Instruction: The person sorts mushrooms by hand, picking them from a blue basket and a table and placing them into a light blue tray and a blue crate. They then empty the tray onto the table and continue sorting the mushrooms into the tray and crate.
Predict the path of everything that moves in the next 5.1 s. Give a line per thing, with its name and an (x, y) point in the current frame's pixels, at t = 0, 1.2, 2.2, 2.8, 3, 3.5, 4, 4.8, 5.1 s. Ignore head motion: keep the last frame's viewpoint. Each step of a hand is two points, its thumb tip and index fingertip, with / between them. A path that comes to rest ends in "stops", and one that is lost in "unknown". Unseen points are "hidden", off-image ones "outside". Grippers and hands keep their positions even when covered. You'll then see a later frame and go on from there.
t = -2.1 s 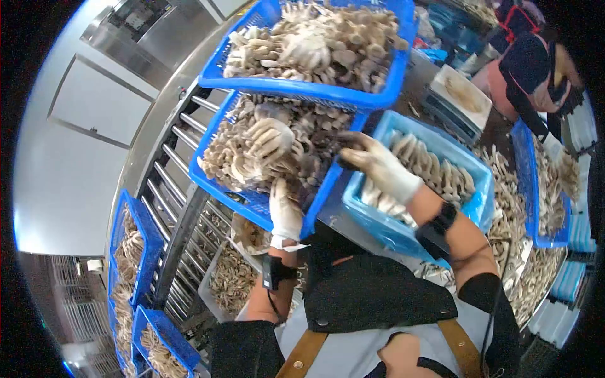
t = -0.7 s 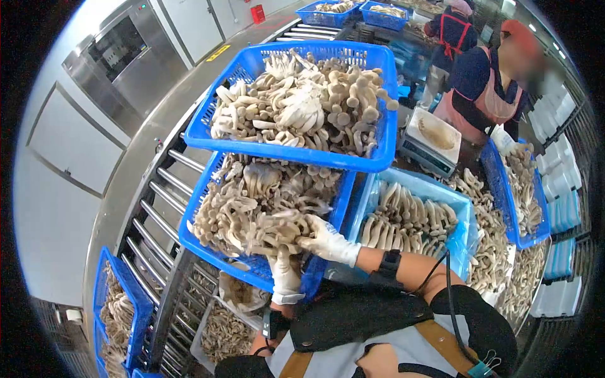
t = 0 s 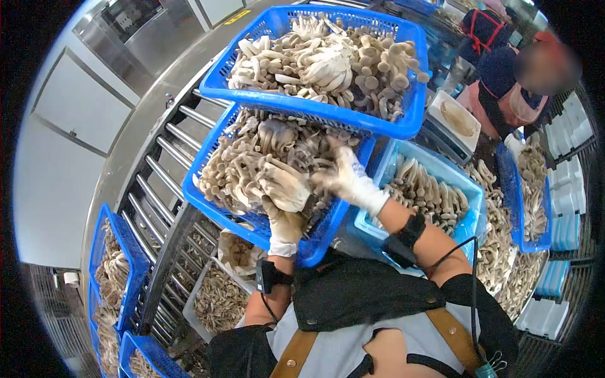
large oyster mushroom cluster: (283, 184) (295, 188) (323, 164) (303, 181) (306, 183) (358, 196) (478, 260) (444, 239) (452, 233)
left hand: (261, 198)/(281, 173) (298, 201)/(303, 184) (318, 211)/(315, 203) (276, 195)/(302, 175) (281, 198)/(304, 173) (348, 214)/(352, 188) (447, 252)/(452, 240) (435, 255)/(441, 251) (435, 255)/(435, 253)
right hand: (319, 176)/(331, 144) (303, 221)/(302, 162) (320, 177)/(335, 154) (320, 184)/(319, 171) (336, 182)/(336, 153) (345, 242)/(364, 181) (471, 266)/(478, 249) (443, 253)/(452, 233) (446, 249)/(456, 228)

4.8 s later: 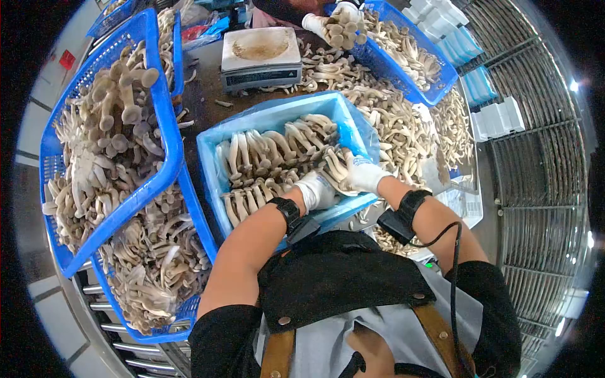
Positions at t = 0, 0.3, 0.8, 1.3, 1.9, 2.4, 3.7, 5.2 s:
small bunch of mushrooms: hidden hidden hidden hidden hidden hidden (403, 173) (360, 167)
left hand: (338, 196)/(343, 184) (338, 197)/(339, 190) (331, 197)/(330, 192) (355, 190)/(360, 177) (353, 194)/(359, 183) (344, 196)/(349, 186) (406, 172)/(399, 163) (353, 201)/(348, 205)
right hand: (347, 183)/(339, 157) (342, 189)/(336, 157) (343, 190)/(330, 160) (374, 162)/(378, 147) (369, 164)/(367, 151) (376, 199)/(374, 174) (420, 163)/(425, 147) (356, 168)/(346, 177)

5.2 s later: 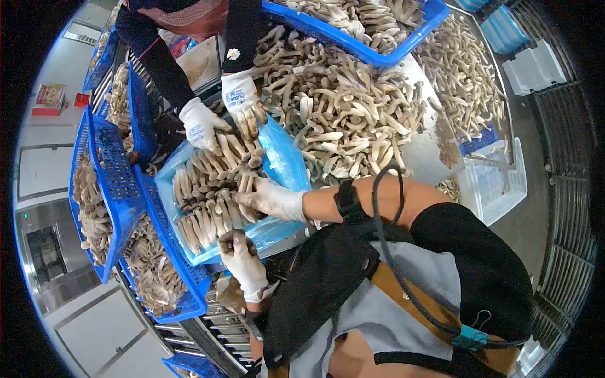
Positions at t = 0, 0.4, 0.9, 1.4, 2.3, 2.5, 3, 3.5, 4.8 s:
small bunch of mushrooms: (248, 194) (261, 192) hidden hidden hidden hidden hidden hidden hidden
small bunch of mushrooms: hidden hidden hidden hidden (271, 171) (216, 210) (207, 214) hidden hidden
left hand: (240, 233)/(240, 235) (322, 215)/(317, 199) (308, 144)/(300, 136) (319, 154)/(315, 144) (268, 168)/(272, 169) (228, 206)/(228, 196) (231, 219)/(218, 210) (245, 219)/(234, 209) (318, 135)/(309, 115)
right hand: (235, 199)/(242, 204) (295, 166)/(293, 154) (357, 151)/(358, 137) (367, 162)/(364, 146) (296, 120)/(285, 112) (290, 85)/(285, 77) (385, 122)/(380, 109) (326, 180)/(316, 168) (345, 123)/(353, 102)

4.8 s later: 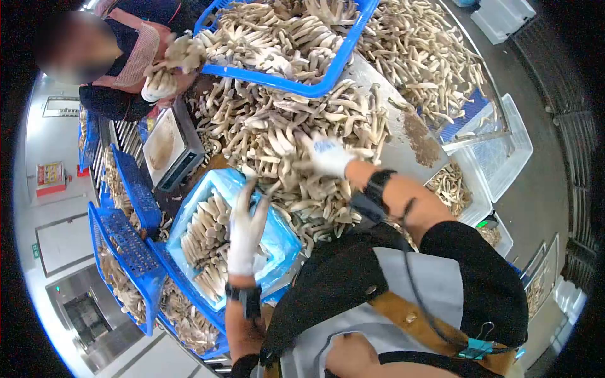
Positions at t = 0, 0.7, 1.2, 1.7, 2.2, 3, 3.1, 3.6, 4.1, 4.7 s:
bunch of long-stemmed mushrooms: (282, 142) (284, 164) (273, 175) (270, 202) (259, 241) (241, 256) (241, 251) (248, 244) hidden hidden
left hand: (266, 201)/(255, 184) (279, 173)/(268, 161) (275, 187)/(265, 172) (279, 222)/(266, 209) (247, 255)/(251, 245) (248, 260)/(242, 258) (256, 257)/(251, 261) (255, 243)/(245, 236) (253, 238)/(246, 232) (248, 230)/(239, 223)
right hand: (299, 169)/(304, 140) (300, 166)/(306, 156) (289, 184)/(284, 166) (281, 214)/(273, 192) (261, 248)/(251, 235) (256, 218)/(253, 210) (281, 200)/(277, 193) (348, 167)/(347, 152) (321, 196)/(311, 182) (339, 144)/(328, 138)

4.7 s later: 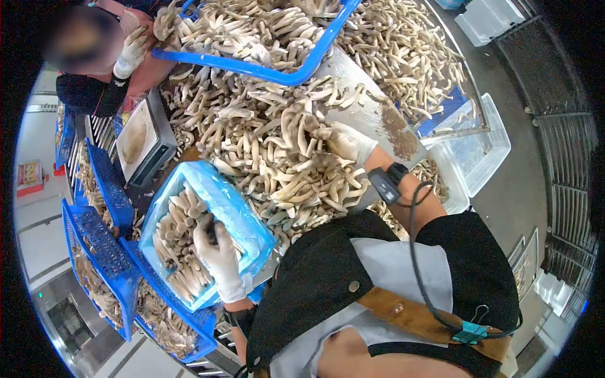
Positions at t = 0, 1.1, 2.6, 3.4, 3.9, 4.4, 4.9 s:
handful of long mushrooms: hidden hidden (245, 165) (267, 182) (244, 181) (242, 195) (256, 205)
left hand: (220, 224)/(211, 217) (270, 159)/(266, 154) (243, 156)/(248, 150) (254, 165)/(267, 161) (235, 181)/(232, 168) (222, 198)/(239, 176) (248, 211)/(254, 188)
right hand: (315, 134)/(304, 127) (336, 147)/(329, 138) (257, 154)/(260, 145) (300, 166)/(285, 156) (262, 201)/(254, 175) (325, 102)/(335, 88) (303, 120)/(304, 104)

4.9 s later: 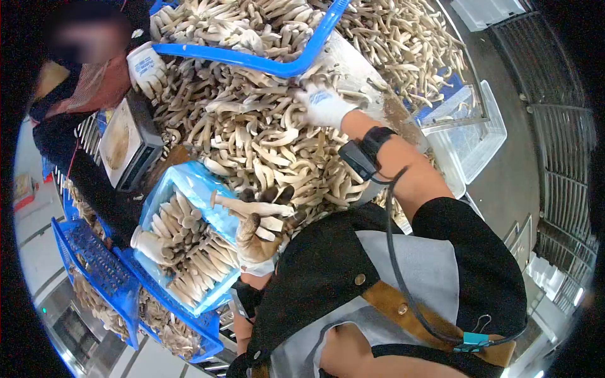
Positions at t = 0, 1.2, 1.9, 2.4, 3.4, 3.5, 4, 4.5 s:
handful of long mushrooms: (255, 212) (227, 234) (239, 212) (237, 252) (255, 259) (250, 262) (243, 243) (232, 276)
left hand: (248, 220)/(252, 192) (232, 234)/(235, 220) (243, 214)/(244, 206) (239, 258)/(241, 231) (240, 267)/(245, 243) (236, 260)/(231, 254) (240, 253)/(236, 228) (236, 279)/(220, 255)
right hand: (301, 113)/(301, 95) (217, 127)/(209, 118) (261, 219)/(248, 202) (218, 133)/(224, 123) (217, 170)/(214, 151) (224, 150)/(220, 136) (277, 182)/(265, 161) (273, 279)/(253, 281)

